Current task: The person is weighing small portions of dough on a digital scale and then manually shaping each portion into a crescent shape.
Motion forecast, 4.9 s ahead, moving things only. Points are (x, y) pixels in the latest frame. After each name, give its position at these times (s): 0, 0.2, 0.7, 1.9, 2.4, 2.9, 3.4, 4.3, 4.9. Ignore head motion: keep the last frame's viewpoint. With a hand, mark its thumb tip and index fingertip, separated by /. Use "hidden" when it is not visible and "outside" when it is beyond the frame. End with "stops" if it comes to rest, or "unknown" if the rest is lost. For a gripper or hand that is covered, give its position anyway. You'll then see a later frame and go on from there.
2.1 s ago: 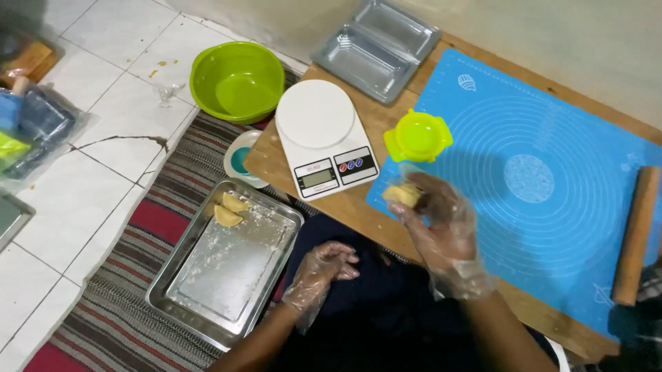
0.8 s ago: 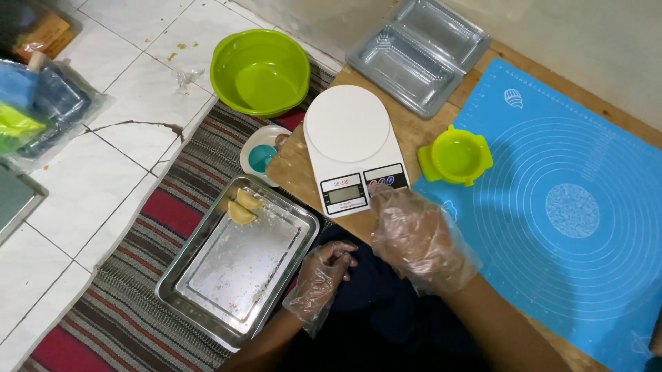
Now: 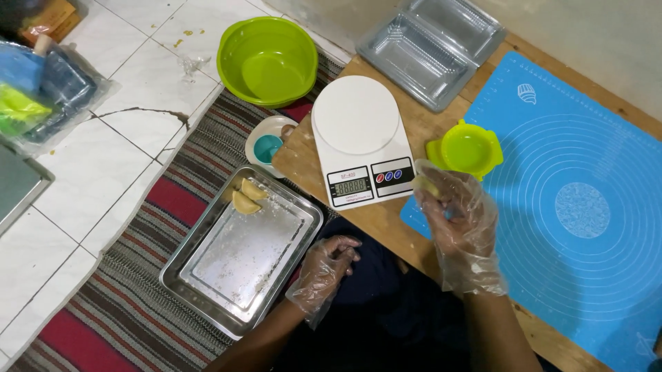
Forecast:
pale yellow dough portion: (426, 187) (435, 179) (413, 146) (365, 122) (365, 122) (365, 121) (468, 276) (471, 318) (466, 297)
left hand: (353, 250)/(361, 245) (364, 258)/(371, 250) (386, 272)/(392, 266) (389, 276)/(396, 272) (401, 297)/(412, 283) (370, 135)/(353, 100) (463, 268)/(487, 239) (462, 311)/(464, 308) (477, 305)/(475, 287)
right hand: (416, 191)/(427, 170) (422, 186)/(436, 164) (400, 154)/(421, 134) (571, 254)/(570, 250) (599, 290)/(585, 279) (575, 281)/(570, 279) (473, 291)/(490, 261) (498, 319)/(497, 321) (474, 316)/(493, 296)

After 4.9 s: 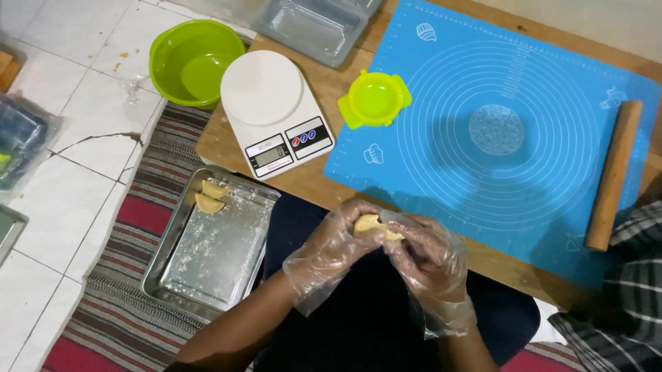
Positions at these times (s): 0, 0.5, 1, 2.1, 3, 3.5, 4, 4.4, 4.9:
pale yellow dough portion: (372, 225) (372, 232) (339, 208) (314, 208) (260, 83) (250, 91) (250, 91) (250, 91) (261, 88)
small dough scrap: hidden hidden hidden hidden (497, 251) (514, 246) (508, 245) (499, 245) (450, 234)
left hand: (384, 231)/(385, 217) (389, 235)/(389, 231) (342, 208)/(345, 202) (330, 208)/(326, 202) (251, 90)/(273, 57) (150, 60)/(141, 46) (124, 70)/(124, 55) (187, 69)/(181, 42) (250, 100)/(254, 87)
right hand: (388, 242)/(394, 218) (404, 238)/(405, 237) (460, 219)/(469, 213) (505, 213)/(503, 244) (489, 257)/(499, 234) (503, 249)/(518, 230) (517, 254)/(508, 236) (513, 248)/(500, 234) (476, 251)/(462, 226)

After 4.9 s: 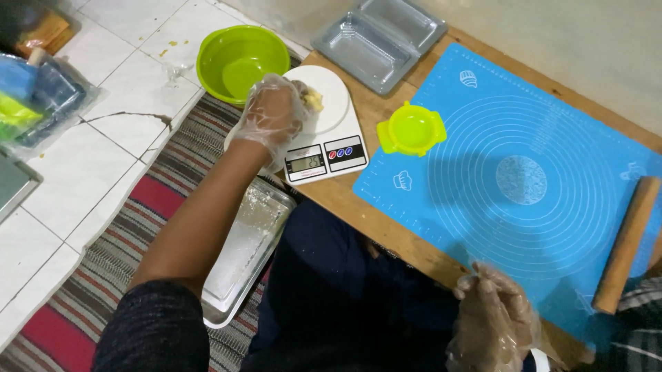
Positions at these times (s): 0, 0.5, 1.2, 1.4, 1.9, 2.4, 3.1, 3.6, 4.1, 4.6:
pale yellow dough portion: (312, 100) (400, 240) (398, 250) (372, 228) (356, 202) (383, 230) (393, 241) (349, 162) (312, 97) (312, 97)
small dough scrap: (470, 269) (422, 248) (444, 272) (478, 261) (474, 259) (444, 244) (463, 242) (490, 278) (522, 290) (516, 280)
left hand: (297, 109)/(302, 98) (396, 241)/(407, 219) (412, 259)/(410, 246) (390, 246)/(391, 229) (370, 215)/(379, 187) (405, 242)/(403, 229) (406, 235)/(410, 225) (315, 91)/(321, 79) (236, 44)/(237, 45) (211, 51)/(197, 41)
right hand: (487, 291)/(475, 265) (401, 252)/(414, 226) (422, 261)/(430, 256) (478, 284)/(492, 262) (468, 264)/(476, 254) (440, 245)/(440, 240) (468, 248)/(469, 239) (496, 282)/(497, 262) (529, 294)/(535, 277) (518, 287)/(528, 272)

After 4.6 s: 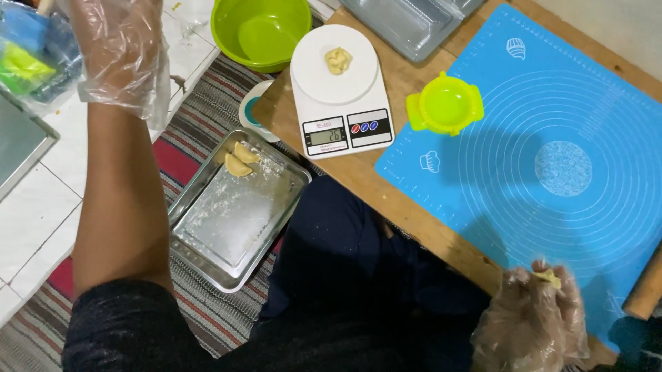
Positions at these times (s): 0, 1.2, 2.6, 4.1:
pale yellow dough portion: (337, 61) (397, 181) hidden (345, 88)
small dough scrap: (547, 278) (437, 226) (543, 269) (546, 295)
left hand: (226, 0)/outside (404, 192)/(413, 168) (336, 56)/(348, 54) (278, 84)/(280, 69)
right hand: (550, 286)/(562, 270) (408, 214)/(432, 185) (547, 276)/(557, 270) (548, 308)/(549, 277)

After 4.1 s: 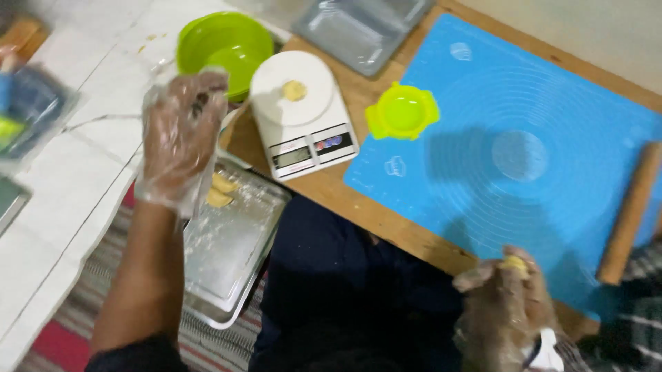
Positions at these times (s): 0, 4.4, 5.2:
pale yellow dough portion: (294, 91) (287, 53) (514, 127)
left hand: (225, 94)/(228, 80) (304, 60)/(275, 50) (520, 134)/(531, 105)
right hand: (517, 277)/(515, 248) (542, 308)/(558, 306) (520, 137)/(544, 111)

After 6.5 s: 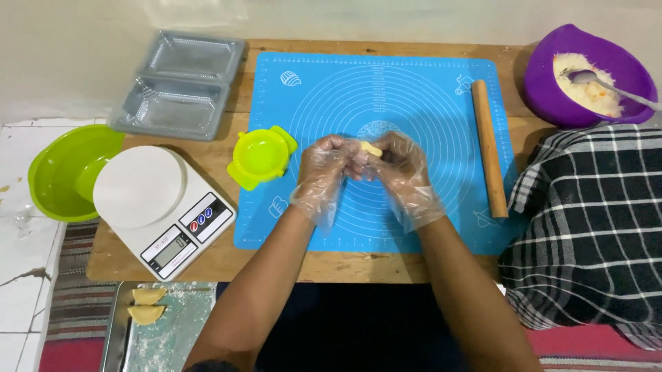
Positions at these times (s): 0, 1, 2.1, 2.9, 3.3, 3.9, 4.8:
left hand: (354, 146)/(349, 146) (373, 159)/(365, 143) (365, 150)/(365, 140) (367, 156)/(365, 137) (368, 152)/(367, 139) (367, 155)/(368, 146) (359, 151)/(363, 153)
right hand: (366, 155)/(371, 150) (368, 155)/(376, 143) (365, 162)/(365, 145) (368, 149)/(376, 143) (373, 139)/(370, 144) (373, 162)/(375, 139) (363, 159)/(363, 144)

